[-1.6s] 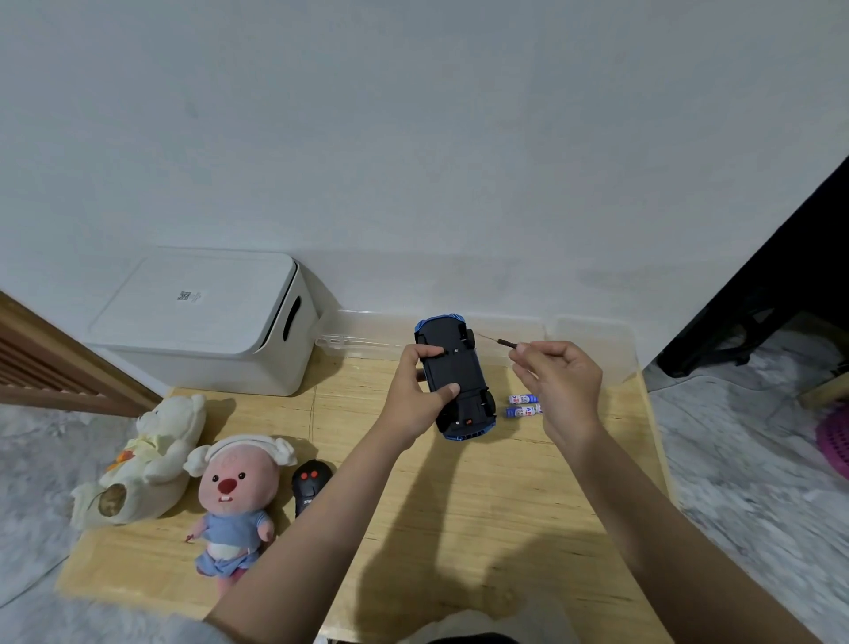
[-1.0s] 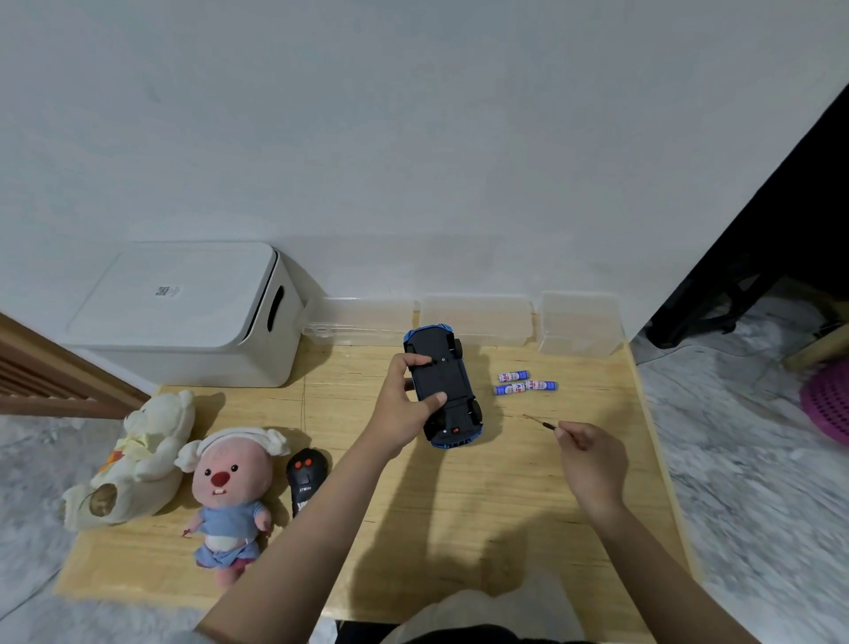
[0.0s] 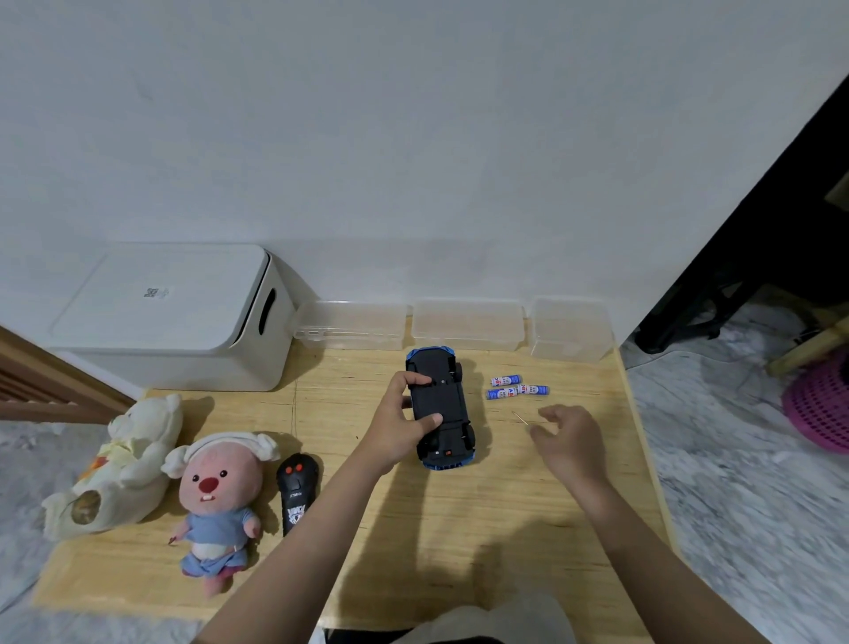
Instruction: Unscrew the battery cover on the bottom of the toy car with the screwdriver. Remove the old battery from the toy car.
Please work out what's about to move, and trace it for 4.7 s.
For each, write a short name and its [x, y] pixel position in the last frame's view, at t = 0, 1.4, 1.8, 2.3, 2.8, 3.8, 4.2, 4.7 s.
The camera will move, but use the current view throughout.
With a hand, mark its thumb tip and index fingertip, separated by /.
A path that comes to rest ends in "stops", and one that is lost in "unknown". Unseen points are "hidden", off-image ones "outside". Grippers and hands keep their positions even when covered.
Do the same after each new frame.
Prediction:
blue and black toy car: [440, 408] [439, 431] stops
black battery cover: [440, 402] [434, 424] [441, 419] [534, 463] [545, 489] stops
left hand: [439, 416]/[428, 385] [436, 440]/[426, 402] [441, 442]/[422, 393] [438, 436]/[423, 389] [437, 437]/[425, 389] [447, 451]/[422, 392] stops
right hand: [530, 423]/[539, 411] [453, 424]/[456, 411] [462, 418]/[468, 414] [553, 462]/[554, 455] [565, 483]/[565, 479] [468, 412]/[465, 410] [459, 437]/[460, 427] [444, 413]/[443, 433]

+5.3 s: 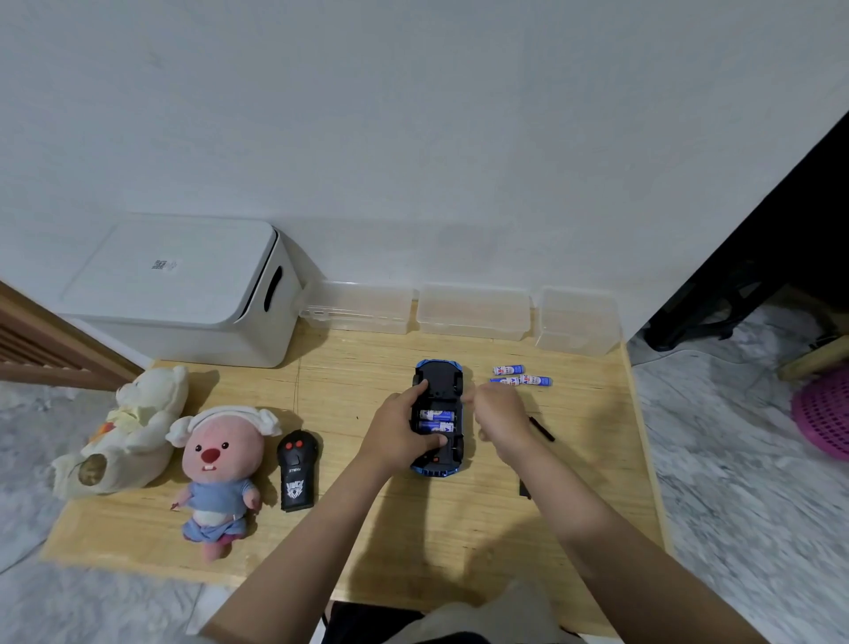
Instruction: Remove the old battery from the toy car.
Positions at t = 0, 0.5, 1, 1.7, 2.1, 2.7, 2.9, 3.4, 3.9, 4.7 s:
left hand: [445, 440]/[423, 379] [446, 440]/[424, 379] [445, 439]/[423, 378] [445, 437]/[424, 377] [444, 439]/[423, 377] [446, 438]/[424, 377] [446, 438]/[423, 376] [446, 436]/[422, 376] [441, 444]/[426, 379] [434, 467]/[425, 371]
right hand: [476, 400]/[466, 402] [461, 419]/[452, 416] [457, 422]/[453, 416] [444, 415]/[443, 419] [467, 423]/[467, 426] [456, 416]/[450, 425] [457, 417]/[449, 425] [457, 420]/[451, 418] [451, 416]/[437, 404] [467, 418]/[425, 411]

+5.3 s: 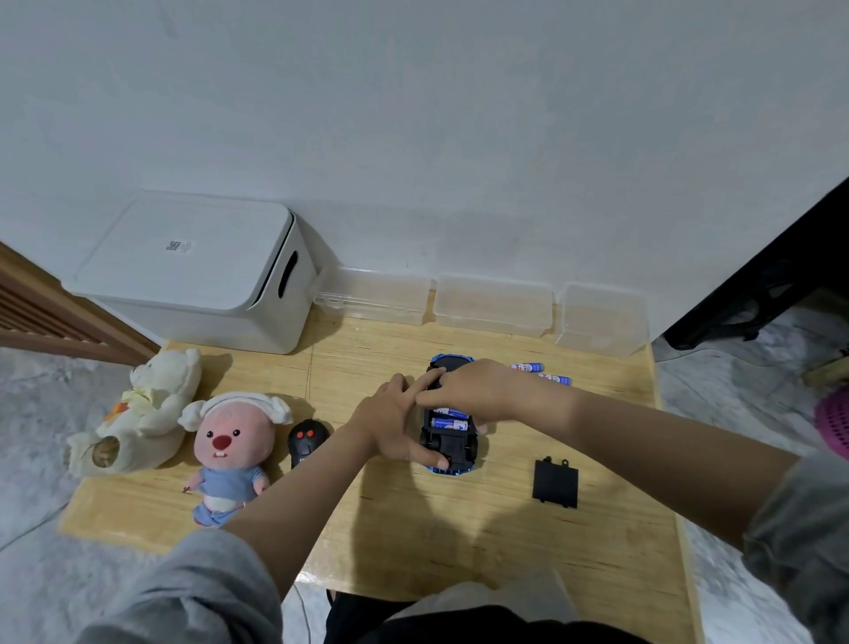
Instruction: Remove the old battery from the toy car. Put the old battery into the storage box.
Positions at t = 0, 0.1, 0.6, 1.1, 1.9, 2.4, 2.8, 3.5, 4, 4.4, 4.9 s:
blue and white AA battery: [450, 424] [450, 424] [450, 424] [450, 424] [448, 423] [455, 414] [525, 416] hidden hidden hidden hidden
left hand: [448, 465]/[441, 366] [447, 466]/[441, 368] [449, 464]/[440, 365] [451, 464]/[439, 364] [453, 466]/[441, 367] [455, 466]/[440, 367] [467, 451]/[434, 356] [580, 343]/[582, 297] [592, 340]/[598, 294] [589, 342]/[607, 299] [588, 344]/[606, 298]
right hand: [478, 404]/[432, 403] [481, 411]/[427, 404] [446, 408]/[442, 392] [465, 413]/[469, 429] [457, 408]/[464, 426] [461, 395]/[466, 408] [532, 354]/[518, 390] [624, 337]/[610, 355] [618, 330]/[615, 347] [620, 325]/[605, 348] [621, 328]/[610, 342]

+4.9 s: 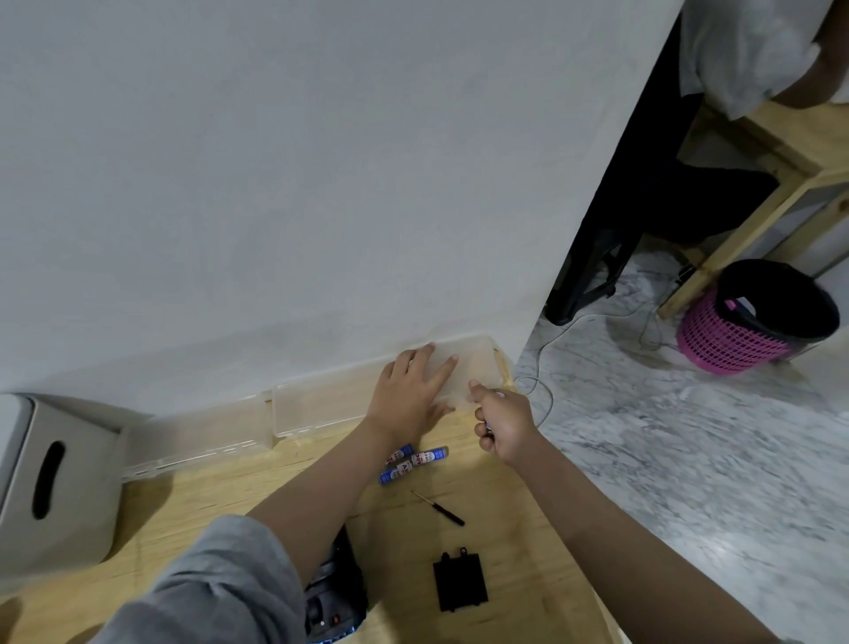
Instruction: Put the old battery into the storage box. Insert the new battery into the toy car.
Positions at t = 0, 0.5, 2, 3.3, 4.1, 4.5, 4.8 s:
blue and white AA battery: [431, 455] [431, 455] [431, 455] [431, 455] [429, 463] [358, 511] [323, 529]
left hand: [449, 404]/[449, 351] [446, 429]/[449, 358] [442, 412]/[442, 368] [444, 415]/[447, 368] outside/[297, 504] [360, 636]/[296, 508] [349, 625]/[287, 509]
right hand: [471, 381]/[467, 398] [480, 354]/[474, 359] [488, 370]/[475, 356] [481, 430]/[484, 403] [433, 463]/[422, 457] [359, 505]/[354, 487] [326, 524]/[321, 514]

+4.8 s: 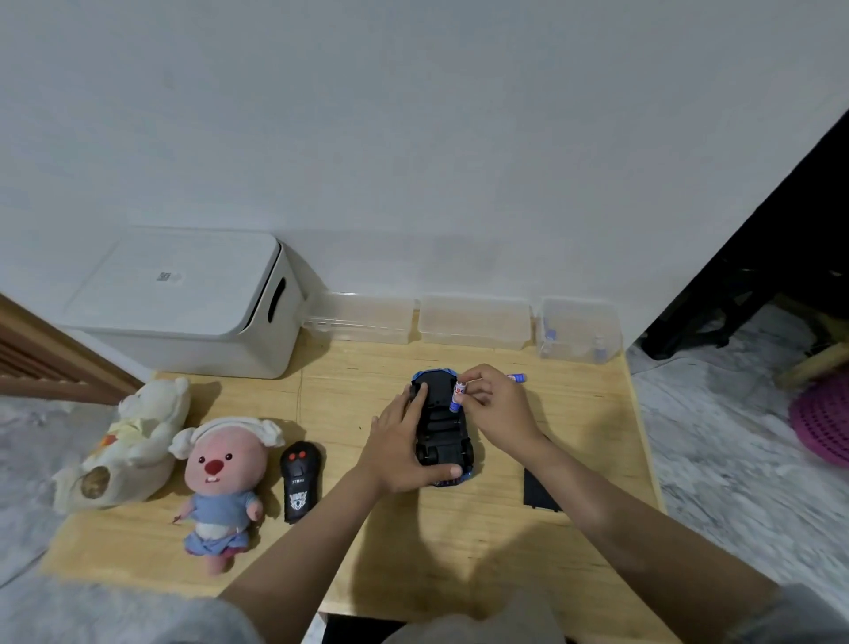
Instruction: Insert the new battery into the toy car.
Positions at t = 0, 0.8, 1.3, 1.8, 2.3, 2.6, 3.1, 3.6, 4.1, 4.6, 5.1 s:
blue and white AA battery: [458, 396] [440, 411] stops
blue and white AA battery: [506, 391] [506, 391] [506, 391] [496, 391] [485, 391] [481, 395] [451, 413] [460, 390] [436, 422] stops
blue and white AA battery: [513, 378] [513, 378] [513, 378] [513, 378] [513, 378] [513, 378] [513, 378] [513, 378] [513, 378] [513, 378] [493, 386]
right hand: [456, 396]/[457, 385] [442, 413]/[448, 410] [452, 420]/[451, 425] [495, 390]/[486, 377] [486, 395]/[478, 386] [482, 401]/[479, 392] [453, 412]/[462, 406] [464, 399]/[467, 375] [437, 423]/[420, 412] [435, 432]/[427, 429] [495, 393]/[482, 376]

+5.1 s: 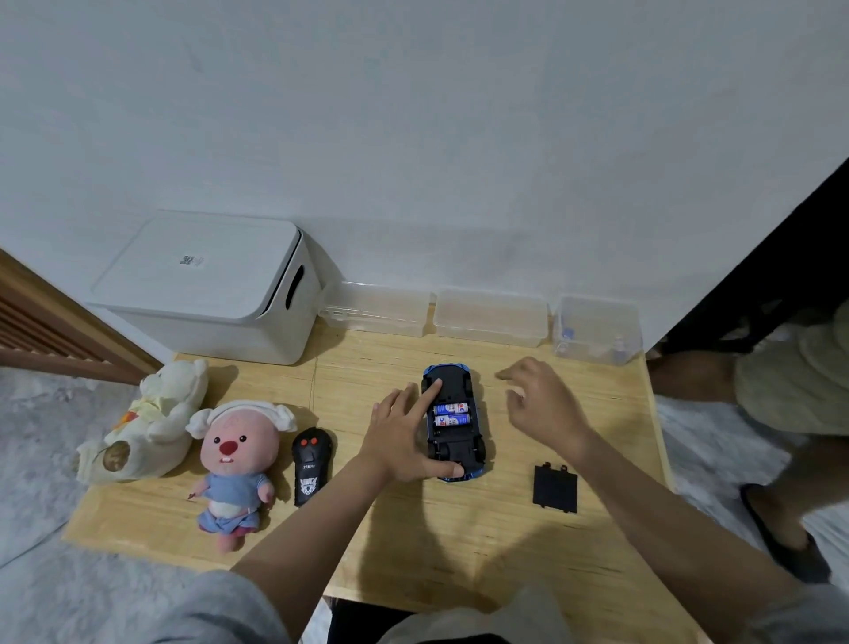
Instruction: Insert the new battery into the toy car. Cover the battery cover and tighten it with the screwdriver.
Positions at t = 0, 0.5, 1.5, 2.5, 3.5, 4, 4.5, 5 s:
black battery cover: [554, 489] [554, 489] [554, 489] [554, 489] [506, 432] [451, 415] stops
blue and white AA battery: [498, 386] [488, 385] [452, 429] [453, 431] [453, 431] hidden hidden hidden
right hand: [509, 390]/[497, 372] [490, 389]/[491, 373] [466, 428]/[465, 431] [499, 436]/[498, 425] [515, 428]/[521, 415] [463, 407]/[463, 396] stops

